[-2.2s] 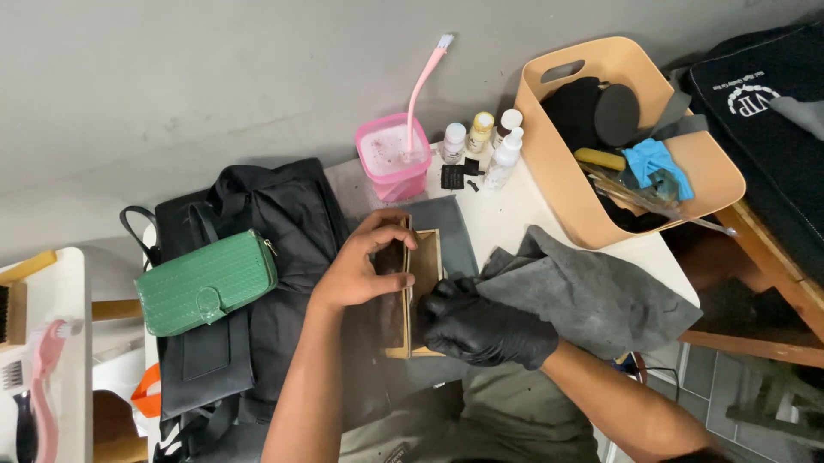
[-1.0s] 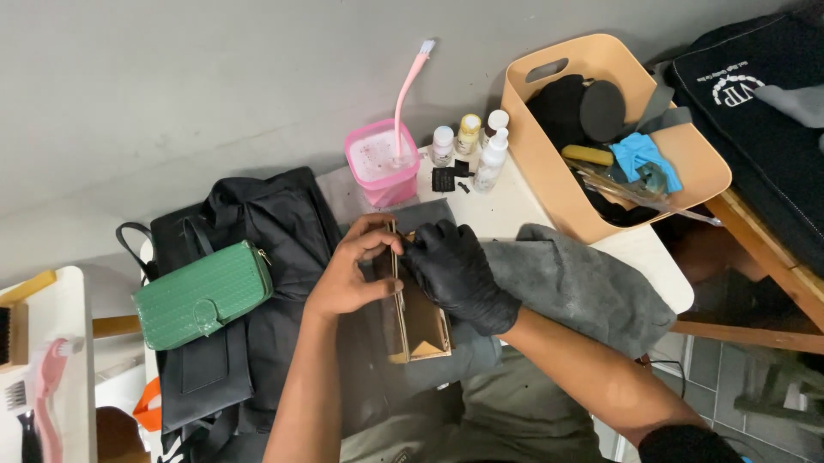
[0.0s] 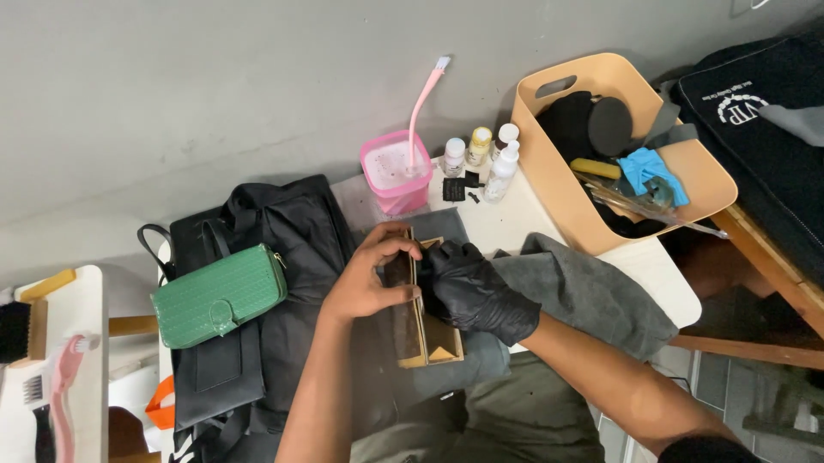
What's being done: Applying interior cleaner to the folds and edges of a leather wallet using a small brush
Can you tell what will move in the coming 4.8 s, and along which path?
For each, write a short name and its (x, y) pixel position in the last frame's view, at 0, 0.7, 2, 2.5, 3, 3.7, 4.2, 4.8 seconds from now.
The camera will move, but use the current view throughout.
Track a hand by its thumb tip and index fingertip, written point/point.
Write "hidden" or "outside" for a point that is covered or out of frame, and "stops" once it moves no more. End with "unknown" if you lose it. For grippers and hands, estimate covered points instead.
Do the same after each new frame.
brown leather wallet: (429, 313) (428, 306) (399, 300) (394, 281) (404, 267) (427, 269) (431, 265) (425, 259)
crumpled gray towel: (590, 292) (598, 291) (550, 293) (566, 270) (580, 276) stops
left hand: (424, 294)/(418, 259) (421, 293)/(415, 259) (392, 264)/(383, 251) (366, 248)/(357, 246) (359, 240)/(346, 255) (397, 263)/(402, 253) (395, 260)/(400, 253) (399, 267)/(400, 256)
right hand: (420, 284)/(413, 260) (477, 240)/(472, 222) (559, 217)/(552, 209) (517, 278)/(503, 257) (433, 287)/(427, 274) (471, 253)/(462, 248) (441, 304)/(434, 281) (434, 284)/(420, 277)

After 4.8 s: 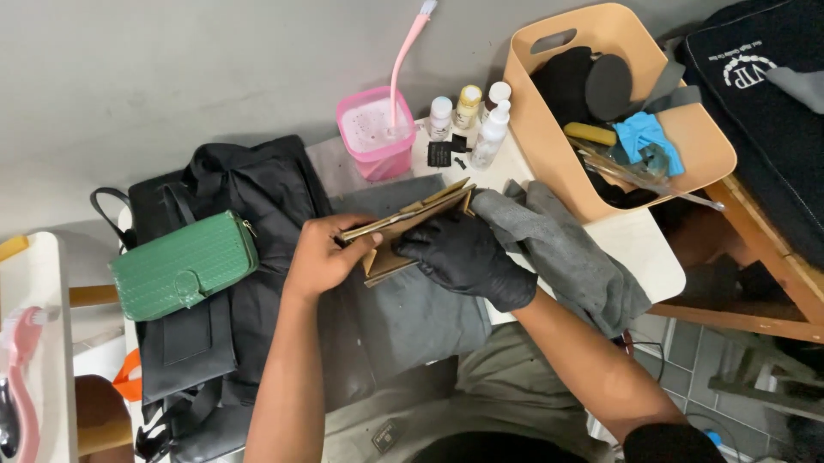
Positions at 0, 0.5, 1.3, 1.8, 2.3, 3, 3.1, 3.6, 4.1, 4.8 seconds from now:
brown leather wallet: (406, 229) (415, 226) (418, 232) (420, 238) (416, 244) (406, 268) (406, 267) (393, 257) stops
flat dark gray cloth: (415, 309) (415, 309) (401, 300) (447, 282) stops
clear toothbrush: hidden hidden hidden hidden hidden hidden hidden hidden (421, 139) (452, 139)
left hand: (377, 237)/(379, 226) (372, 232)/(377, 224) (379, 239)/(379, 224) (383, 245)/(381, 227) (390, 265)/(386, 235) (426, 283)/(411, 189) (419, 271)/(404, 182) (388, 230)/(366, 177) (388, 226)/(378, 184) (376, 219)/(366, 185)
right hand: (415, 256)/(400, 247) (413, 348)/(395, 313) (437, 306)/(423, 285) (455, 309)/(443, 287) (438, 270)/(427, 258) (421, 279)/(417, 279) (422, 277)/(406, 271) (401, 135)/(421, 120) (447, 166)/(439, 158) (485, 176)/(475, 176)

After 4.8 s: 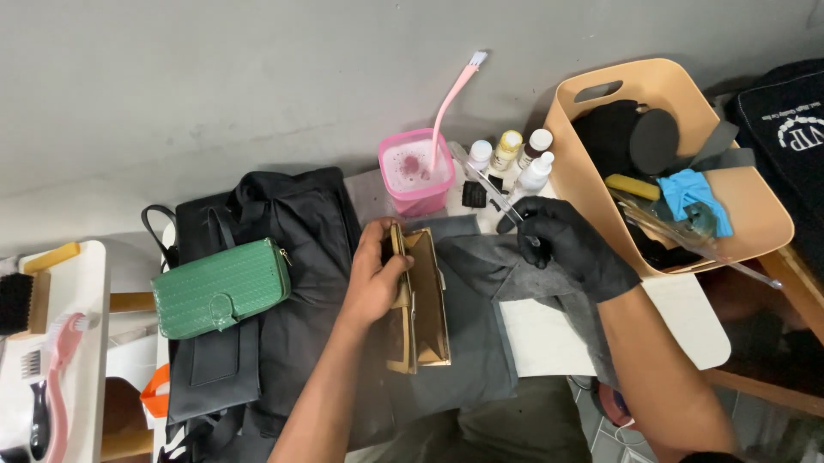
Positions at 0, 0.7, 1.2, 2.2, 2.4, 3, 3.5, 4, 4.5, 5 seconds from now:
brown leather wallet: (418, 301) (422, 301) (423, 303) (424, 304) (422, 306) (419, 307) (418, 308) (425, 308) (428, 317) (428, 319)
clear toothbrush: (489, 185) (470, 286) (469, 322) (461, 315) (454, 324) (436, 302) (436, 306) (441, 271) (446, 271) (464, 292)
left hand: (408, 261)/(401, 225) (412, 250)/(414, 227) (412, 250)/(413, 227) (402, 255)/(410, 234) (399, 254)/(409, 234) (404, 258)/(401, 239) (403, 262)/(398, 244) (407, 262)/(403, 244) (425, 268)/(424, 252) (422, 265)/(422, 250)
right hand: (520, 225)/(510, 224) (489, 280)/(494, 265) (492, 297)/(496, 290) (479, 300)/(484, 289) (468, 320)/(466, 307) (450, 300)/(447, 290) (456, 308)/(447, 300) (468, 276)/(457, 260) (465, 284)/(446, 258) (482, 294)/(464, 278)

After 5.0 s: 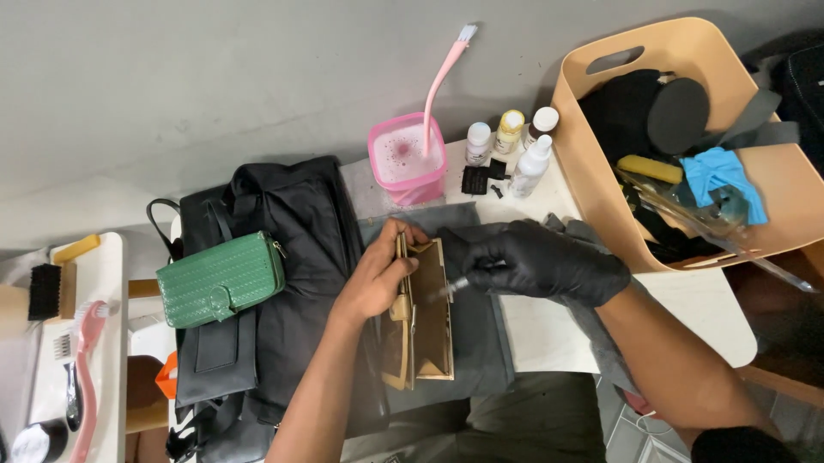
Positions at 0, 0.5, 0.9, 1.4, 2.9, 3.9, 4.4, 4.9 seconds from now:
clear toothbrush: (455, 286) (470, 274) (473, 279) (461, 250) (432, 287) (430, 262) (452, 149) (477, 150)
left hand: (412, 258)/(413, 241) (416, 259)/(416, 242) (419, 260)/(419, 241) (416, 260)/(417, 243) (400, 264)/(400, 247) stops
right hand: (473, 288)/(456, 271) (489, 269)/(474, 249) (488, 273)/(480, 261) (477, 252)/(476, 240) (442, 283)/(439, 266) (442, 265)/(437, 252) (431, 160)/(434, 143) (489, 139)/(497, 141)

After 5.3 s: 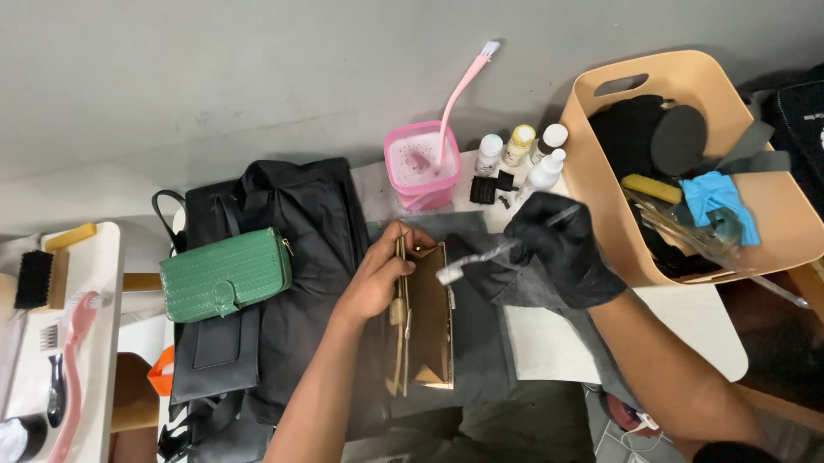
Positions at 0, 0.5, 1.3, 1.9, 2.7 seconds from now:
clear toothbrush: (496, 252) (479, 256) (481, 291) (480, 274) (482, 303)
left hand: (410, 266)/(410, 251) (408, 262)/(406, 248) (399, 252)/(391, 253) stops
right hand: (503, 232)/(513, 235) (477, 253)/(476, 254) (475, 290)/(465, 287) (473, 268)/(469, 268) (474, 296)/(465, 273)

